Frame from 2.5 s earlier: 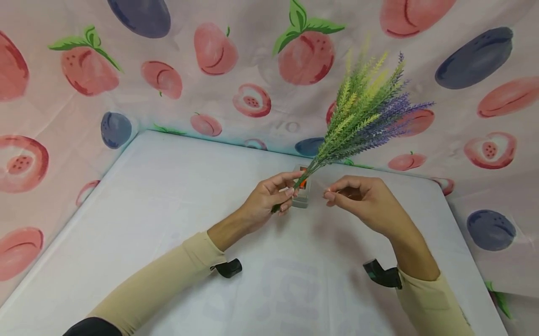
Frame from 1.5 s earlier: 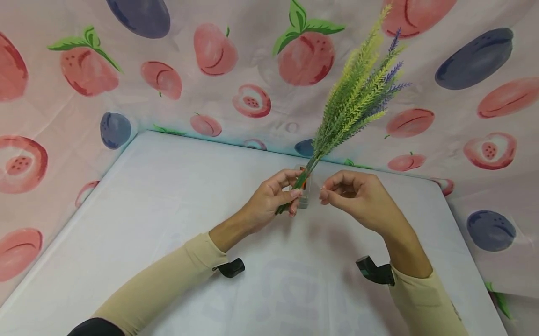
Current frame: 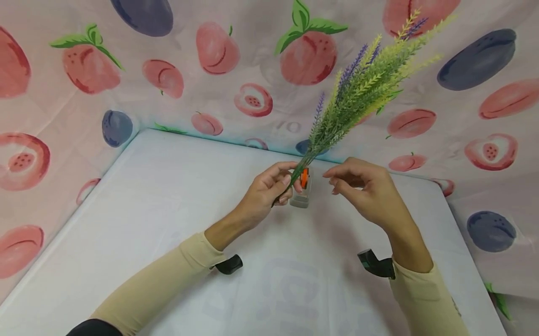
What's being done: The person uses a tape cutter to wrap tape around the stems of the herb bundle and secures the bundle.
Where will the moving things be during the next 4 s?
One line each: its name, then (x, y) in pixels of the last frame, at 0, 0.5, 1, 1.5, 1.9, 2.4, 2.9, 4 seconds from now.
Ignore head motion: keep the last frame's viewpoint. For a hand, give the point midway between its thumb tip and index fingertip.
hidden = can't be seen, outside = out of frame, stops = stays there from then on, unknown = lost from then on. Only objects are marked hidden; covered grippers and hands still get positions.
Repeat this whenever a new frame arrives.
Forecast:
left hand: (297, 171) (298, 173) (298, 175) (301, 179) (304, 178) (303, 177) (305, 173) (308, 179)
right hand: (330, 179) (329, 176) (325, 181) (323, 181) (321, 182) (317, 183) (317, 179) (310, 176)

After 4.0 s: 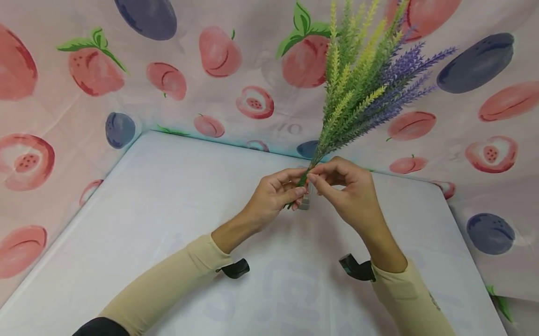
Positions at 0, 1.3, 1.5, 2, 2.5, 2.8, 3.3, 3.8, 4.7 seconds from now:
purple and yellow-green herb bundle: (354, 105) (353, 111) (346, 113) (336, 118) (326, 124) (317, 133) (295, 144) (278, 154) (263, 174)
left hand: (309, 181) (307, 195) (304, 202) (301, 207) (293, 214) (287, 220) (273, 222) (265, 222) (258, 224)
right hand: (311, 178) (312, 177) (310, 179) (304, 180) (301, 177) (295, 185) (280, 190) (269, 196) (261, 201)

